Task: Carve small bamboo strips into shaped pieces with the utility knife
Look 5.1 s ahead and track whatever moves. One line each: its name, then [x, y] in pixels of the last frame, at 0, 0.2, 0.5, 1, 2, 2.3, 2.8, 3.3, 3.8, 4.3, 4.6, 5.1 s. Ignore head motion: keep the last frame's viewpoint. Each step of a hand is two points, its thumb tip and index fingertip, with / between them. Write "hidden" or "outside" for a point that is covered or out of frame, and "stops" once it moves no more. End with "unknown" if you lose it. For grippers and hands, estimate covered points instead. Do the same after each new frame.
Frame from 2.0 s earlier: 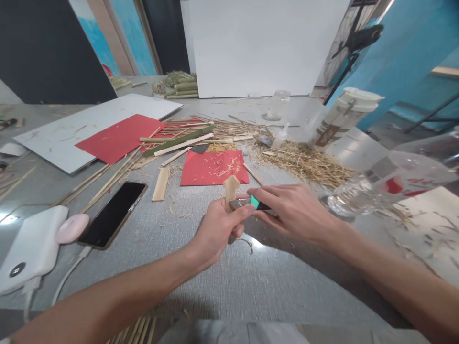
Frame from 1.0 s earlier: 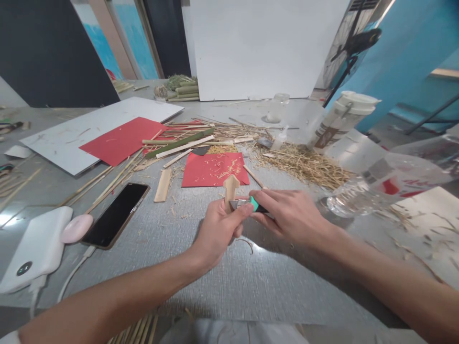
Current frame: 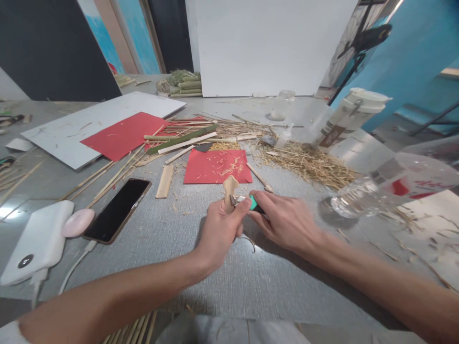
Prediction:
black and green utility knife: [254, 203] [254, 203] [257, 201] [256, 203] [253, 199] [256, 196] [269, 187] [264, 192] [263, 193] [264, 196] [274, 194] [275, 190]
carved bamboo strip with pointed head: [229, 198] [230, 198] [232, 196] [232, 198] [229, 198] [232, 195] [235, 192] [237, 191] [237, 192] [241, 193] stops
left hand: [252, 197]/[239, 219] [252, 196]/[235, 218] [255, 197]/[235, 217] [253, 199]/[234, 219] [253, 193]/[233, 216] [254, 193]/[236, 211] [245, 188]/[240, 196] [244, 189]/[243, 198] [245, 188]/[247, 199] [247, 189]/[248, 205] [249, 189]/[251, 201] [248, 192]/[246, 207]
right hand: [248, 211]/[253, 205] [247, 210]/[252, 206] [249, 206]/[256, 204] [248, 208]/[257, 208] [247, 204]/[255, 204] [249, 203]/[256, 201] [265, 189]/[271, 204] [261, 192]/[272, 211] [261, 192]/[271, 211] [260, 191]/[270, 213] [271, 182]/[269, 205] [274, 179]/[271, 200]

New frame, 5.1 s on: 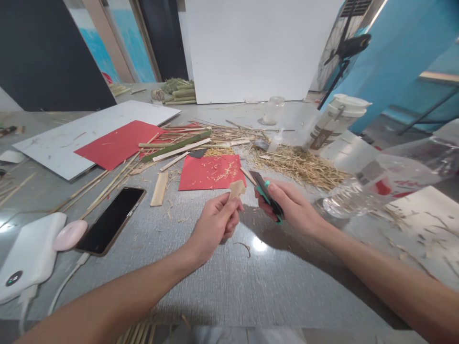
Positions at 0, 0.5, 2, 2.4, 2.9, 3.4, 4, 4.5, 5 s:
black and green utility knife: [266, 194] [259, 194] [254, 204] stops
left hand: [240, 196]/[240, 212] [244, 203]/[243, 203] [252, 204]/[239, 218] [250, 202]/[235, 226] [250, 200]/[234, 217] [252, 205]/[235, 222] [250, 202]/[235, 218] [251, 203]/[235, 231] [247, 199]/[235, 226]
right hand: [264, 184]/[263, 204] [254, 200]/[260, 204] [253, 210]/[252, 203] [254, 209]/[254, 201] [252, 208]/[251, 200] [254, 212]/[252, 204] [252, 210]/[251, 200] [254, 212]/[252, 204] [251, 209]/[252, 202]

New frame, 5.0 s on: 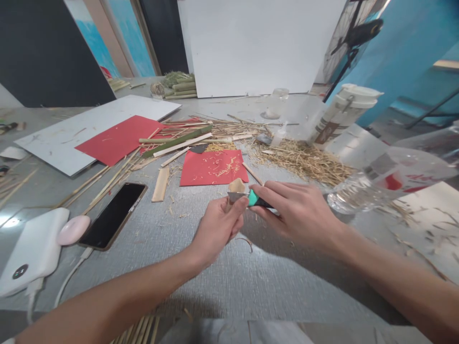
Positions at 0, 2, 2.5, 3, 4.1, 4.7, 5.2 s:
black and green utility knife: [255, 199] hidden hidden [337, 145] [283, 181] [284, 185] [287, 199]
carved bamboo strip with pointed head: [233, 194] [224, 193] [225, 192] [227, 193] [251, 205] [246, 198] [254, 207]
left hand: [249, 194]/[236, 222] [227, 171]/[245, 196] [229, 174]/[245, 201] [232, 179]/[239, 189] [256, 205]/[254, 212] [250, 198]/[250, 207] [260, 207]/[265, 216]

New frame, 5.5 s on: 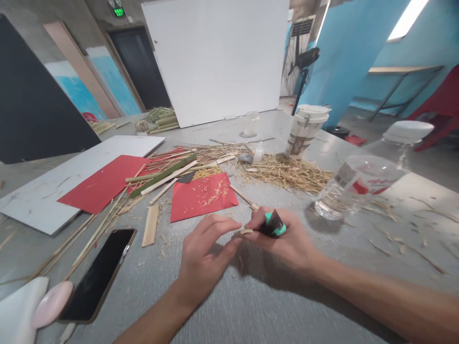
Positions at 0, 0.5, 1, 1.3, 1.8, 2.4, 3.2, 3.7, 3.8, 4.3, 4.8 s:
black and green utility knife: [273, 225] [273, 228] [278, 207] [275, 203] [251, 219] [247, 223] [259, 202] [249, 221] [251, 214] [251, 216] [249, 224]
carved bamboo strip with pointed head: [246, 231] [242, 237] [248, 224] [241, 224] [226, 212] [227, 213] [230, 214] [228, 212] [228, 209] [229, 212] [229, 215]
left hand: [240, 237]/[244, 229] [238, 236]/[240, 241] [247, 239]/[246, 251] [245, 233]/[246, 244] [228, 217]/[229, 232] [226, 217]/[221, 240] [229, 219]/[232, 239] [228, 218]/[224, 239] [229, 219]/[226, 241] [229, 220]/[233, 235] [232, 223]/[234, 235]
right hand: [243, 234]/[251, 239] [242, 237]/[247, 242] [253, 205]/[256, 211] [251, 202]/[253, 207] [243, 228]/[247, 223] [241, 230]/[246, 229] [255, 207]/[262, 211] [243, 232]/[248, 226] [248, 219]/[254, 216] [246, 222]/[253, 223] [243, 232]/[249, 229]

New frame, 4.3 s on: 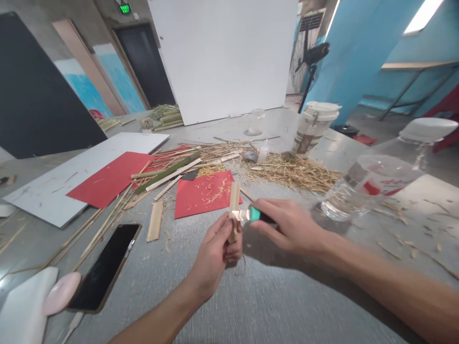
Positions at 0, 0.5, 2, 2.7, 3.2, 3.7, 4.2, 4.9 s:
black and green utility knife: [256, 214] [253, 222] [262, 213] [256, 220] [301, 163] [253, 221] [274, 203] [266, 219]
carved bamboo strip with pointed head: [234, 210] [234, 212] [239, 210] [235, 211] [273, 244] [232, 210] [253, 220] [266, 245]
left hand: [234, 218]/[237, 233] [236, 221]/[239, 233] [242, 225]/[247, 241] [234, 219]/[235, 240] [258, 245]/[259, 270] [233, 218]/[232, 239] [246, 224]/[247, 248] [244, 222]/[243, 244]
right hand: [251, 220]/[258, 221] [248, 230]/[253, 227] [258, 220]/[261, 213] [251, 228]/[252, 225] [289, 167]/[294, 181] [248, 228]/[254, 224] [256, 213]/[255, 210] [241, 238]/[251, 242]

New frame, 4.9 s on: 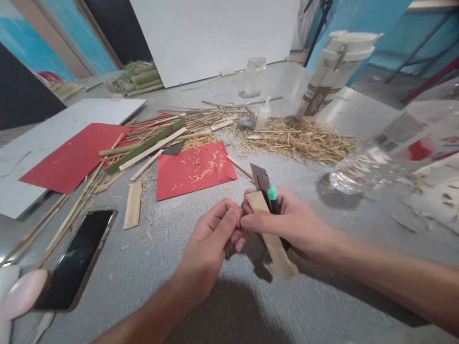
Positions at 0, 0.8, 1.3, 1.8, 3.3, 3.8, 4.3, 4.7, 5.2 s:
left hand: [240, 205]/[238, 230] [240, 207]/[240, 230] [240, 209]/[239, 233] [239, 211]/[240, 234] [238, 209]/[238, 230] [242, 211]/[237, 229] stops

